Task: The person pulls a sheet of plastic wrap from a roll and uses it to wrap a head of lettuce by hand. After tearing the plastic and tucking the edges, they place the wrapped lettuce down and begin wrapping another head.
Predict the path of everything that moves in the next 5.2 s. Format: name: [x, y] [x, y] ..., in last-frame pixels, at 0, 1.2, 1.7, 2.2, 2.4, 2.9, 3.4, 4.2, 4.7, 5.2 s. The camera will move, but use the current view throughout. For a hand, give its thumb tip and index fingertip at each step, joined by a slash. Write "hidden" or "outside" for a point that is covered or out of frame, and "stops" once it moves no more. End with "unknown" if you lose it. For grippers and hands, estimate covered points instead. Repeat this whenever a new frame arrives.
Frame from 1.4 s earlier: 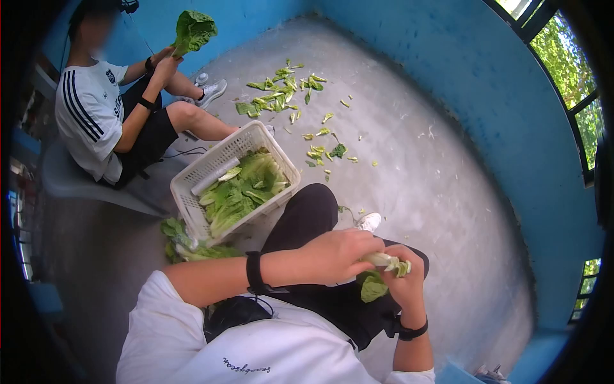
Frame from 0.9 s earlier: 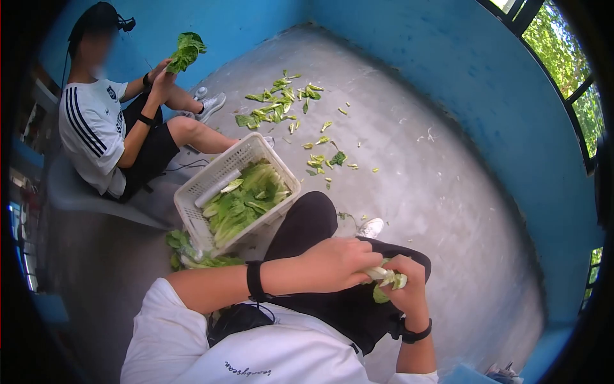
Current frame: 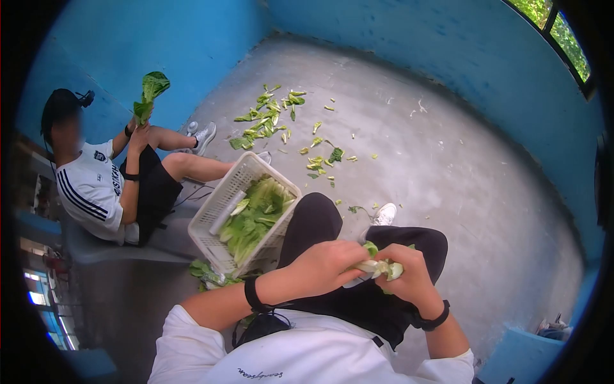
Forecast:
bunch of lettuce leaves: [389, 271] [406, 263] [419, 262] [423, 262] [421, 264] [424, 270] [441, 269] [417, 268] [419, 272] [419, 277]
small pale lettuce heart: [365, 266] [363, 241] [393, 251] [396, 243] [400, 244] [402, 244] [387, 243] [404, 249] [399, 262] [399, 266]
left hand: [361, 274]/[365, 261] [377, 240]/[382, 220] [396, 252]/[397, 236] [402, 252]/[405, 237] [400, 252]/[404, 239] [396, 251]/[407, 240] [388, 234]/[394, 227] [407, 257]/[405, 246] [402, 265]/[402, 254] [400, 267]/[401, 256]
right hand: [375, 273]/[378, 260] [408, 240]/[415, 237] [414, 241]/[421, 242] [417, 250]/[425, 243] [415, 248]/[418, 239] [417, 258]/[415, 251] [444, 253]/[447, 256] [408, 256]/[418, 253] [412, 263]/[417, 254] [413, 266]/[414, 257]

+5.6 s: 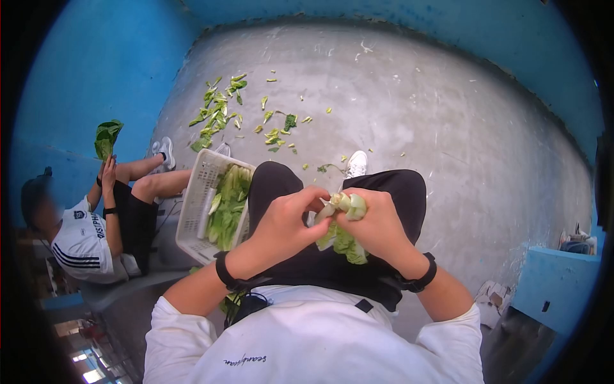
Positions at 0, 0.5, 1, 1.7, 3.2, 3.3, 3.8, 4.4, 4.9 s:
bunch of lettuce leaves: [350, 230] [361, 222] [365, 230] [356, 226] [353, 239] [357, 242] [360, 233] [353, 260] [346, 224]
small pale lettuce heart: [324, 215] [321, 219] [302, 221] [314, 220] [323, 217] [323, 225] [318, 231] [316, 268] [323, 210]
left hand: [325, 221]/[323, 204] [316, 227]/[317, 216] [307, 212]/[314, 200] [320, 203]/[331, 182] [319, 225]/[319, 217] [319, 232]/[321, 221] [326, 231]/[332, 234] [328, 270]/[325, 284] [321, 216]/[320, 211]
right hand: [338, 214]/[338, 206] [341, 229]/[342, 216] [365, 199]/[361, 198] [342, 211]/[357, 207] [334, 232]/[339, 223] [337, 239]/[343, 230] [337, 232]/[341, 211] [341, 278]/[336, 261] [329, 214]/[332, 205]

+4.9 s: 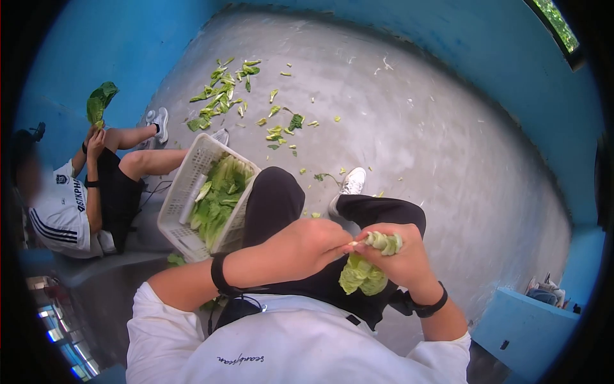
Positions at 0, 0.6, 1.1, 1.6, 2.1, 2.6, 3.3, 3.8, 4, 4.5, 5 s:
bunch of lettuce leaves: [370, 263] [369, 212] [377, 195] [381, 175] [389, 257] [345, 262] [365, 272] [362, 283] [362, 278] [371, 261] [374, 268]
small pale lettuce heart: [349, 246] [316, 267] [307, 216] [320, 215] [334, 219] hidden hidden hidden hidden hidden hidden
left hand: [348, 252]/[346, 246] [326, 268]/[320, 282] [319, 201]/[321, 223] [324, 199]/[336, 214] [336, 202]/[354, 209] [334, 231]/[346, 218] [356, 260]/[365, 232] [362, 267]/[370, 236] [355, 272]/[364, 231] [361, 288]/[365, 248] [353, 301]/[366, 245]
right hand: [355, 250]/[359, 242] [351, 266]/[337, 256] [370, 191]/[367, 166] [375, 156]/[375, 148] [394, 224]/[395, 222] [337, 232]/[345, 229] [366, 249]/[371, 241] [364, 268]/[371, 257] [378, 250]/[385, 239] [388, 240]/[399, 206] [420, 223]/[420, 205]

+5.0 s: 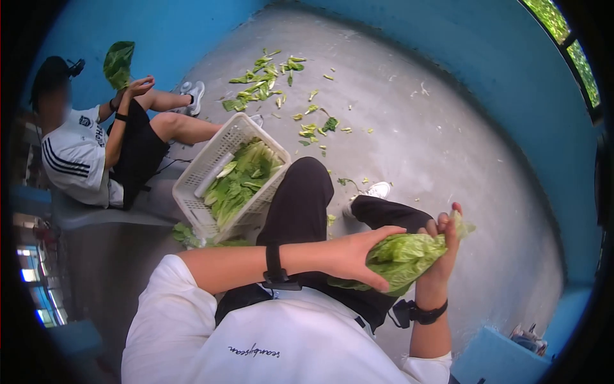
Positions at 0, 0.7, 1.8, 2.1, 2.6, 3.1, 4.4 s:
bunch of lettuce leaves: [408, 254] [396, 224] [402, 179] [404, 176] [382, 161] [380, 156] [377, 156]
left hand: [385, 284]/[403, 233] [346, 227]/[356, 220] [241, 185]/[240, 184] [252, 190]/[250, 189] [259, 181]/[256, 179] [229, 196]/[219, 192] [224, 194]/[215, 194]
right hand: [454, 217]/[453, 204] [478, 180]/[471, 165] [445, 121]/[443, 117] [449, 123]/[448, 118] [412, 108]/[409, 108] [406, 104]/[407, 106] [404, 104]/[401, 105]

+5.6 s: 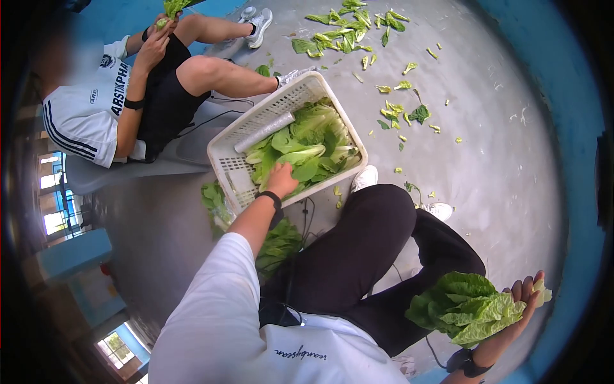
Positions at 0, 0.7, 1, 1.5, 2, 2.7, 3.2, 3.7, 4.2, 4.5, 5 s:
bunch of lettuce leaves: [470, 308] [476, 271] [475, 273] [464, 331] [430, 354] [410, 356] [408, 365] [408, 369] [401, 379] [405, 373] [420, 359]
small green lettuce head: [299, 157] [306, 154] [306, 161] [302, 152] [388, 289] [389, 341] [390, 351] [377, 347] [381, 359] [384, 358] [389, 359]
left hand: [293, 181]/[290, 171] [303, 165]/[299, 154] [303, 158]/[303, 153] [295, 138]/[302, 134] [379, 282]/[395, 269] [408, 340]/[421, 320] [408, 348]/[415, 334] [388, 348]/[393, 342] [393, 365]/[400, 354] [402, 364]/[403, 353] [397, 361]/[415, 350]
right hand: [537, 290]/[539, 270] [532, 243]/[529, 229] [531, 244]/[530, 231] [521, 314]/[524, 291] [458, 327]/[464, 324] [421, 340]/[431, 333] [418, 352]/[431, 343] [401, 362]/[412, 354] [407, 369]/[416, 362] [410, 361]/[425, 354] [429, 346]/[440, 344]

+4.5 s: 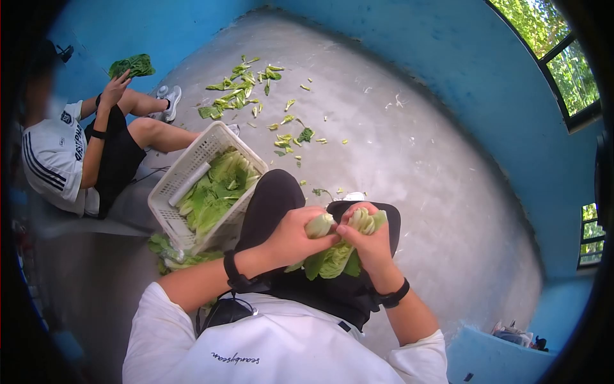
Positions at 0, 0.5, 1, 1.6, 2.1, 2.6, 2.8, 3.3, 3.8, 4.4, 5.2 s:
bunch of lettuce leaves: [349, 248] [357, 237] [362, 236] [360, 250] [358, 250] [360, 248] [362, 245] [366, 248] [364, 244] [362, 242] [367, 250]
small green lettuce head: [314, 235] [326, 245] [328, 243] [329, 247] [328, 241] [328, 240] [331, 239] [310, 239] [322, 234] [329, 230] [301, 210]
left hand: [337, 239]/[331, 230] [338, 249]/[343, 228] [342, 248]/[349, 229] [353, 265]/[360, 224] [352, 254]/[353, 216] [354, 253]/[354, 218] [357, 250]/[354, 217] [332, 223]/[331, 204] [338, 231]/[338, 209] [340, 241]/[337, 203] [318, 223]/[319, 201]
right hand: [338, 227]/[347, 216] [349, 215]/[360, 212] [357, 210]/[366, 207] [358, 222]/[367, 215] [357, 227]/[371, 207] [359, 229]/[368, 218] [362, 213]/[369, 210] [376, 208]/[378, 206] [350, 222]/[363, 216] [345, 232]/[356, 222] [365, 232]/[361, 221]

